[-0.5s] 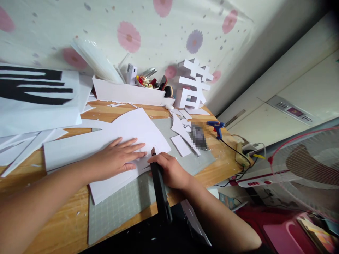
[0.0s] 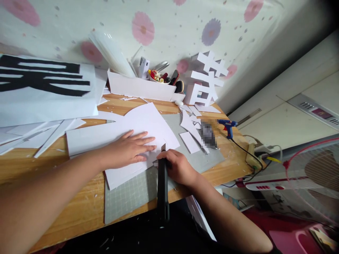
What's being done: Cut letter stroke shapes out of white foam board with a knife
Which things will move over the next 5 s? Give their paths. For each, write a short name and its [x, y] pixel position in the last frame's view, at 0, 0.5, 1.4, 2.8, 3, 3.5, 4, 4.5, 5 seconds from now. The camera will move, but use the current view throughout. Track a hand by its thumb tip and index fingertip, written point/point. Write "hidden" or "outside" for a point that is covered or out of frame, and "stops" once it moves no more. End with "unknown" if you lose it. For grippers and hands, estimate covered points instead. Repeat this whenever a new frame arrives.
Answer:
black utility knife: [163, 185] [210, 156] [152, 161] [176, 147] [178, 146] [183, 144] [193, 154] [185, 184] [204, 173]
thin white foam strip: [156, 163] [190, 167] [190, 167] [190, 167] [190, 167] [190, 167] [190, 167] [190, 167] hidden
thin white foam strip: hidden hidden hidden [132, 178] [132, 178] [132, 178] [132, 178] [160, 210] [161, 199]
left hand: [145, 157]/[155, 149] [146, 156]/[156, 148] [147, 155]/[158, 145] [147, 157]/[156, 145] [147, 157]/[156, 145] [146, 157]/[155, 144] [146, 156]/[156, 145] [146, 155]/[156, 145] [145, 166]/[154, 150]
right hand: [163, 164]/[157, 162] [175, 155]/[175, 148] [111, 174]/[133, 171] [148, 155]/[161, 157] [152, 154]/[164, 155] [157, 151]/[168, 154] [164, 159]/[170, 153] [152, 194]/[156, 177] [179, 162]/[181, 160]

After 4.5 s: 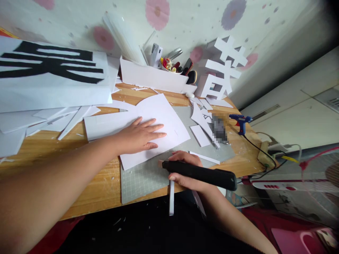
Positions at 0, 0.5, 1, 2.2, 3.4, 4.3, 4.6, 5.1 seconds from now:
black utility knife: [198, 174] [217, 165] [219, 164] [200, 164] [234, 148] [198, 142] stops
thin white foam strip: [172, 195] [172, 186] [172, 186] hidden hidden hidden hidden hidden
left hand: [156, 144]/[166, 135] [155, 155]/[164, 140] [155, 152]/[161, 143] [145, 130]/[144, 117] [164, 162]/[172, 157] [165, 161]/[170, 149] stops
right hand: [166, 180]/[168, 165] [191, 153]/[192, 151] [200, 152]/[197, 143] [193, 149]/[192, 139] [210, 135]/[205, 135] [180, 134]/[182, 131] stops

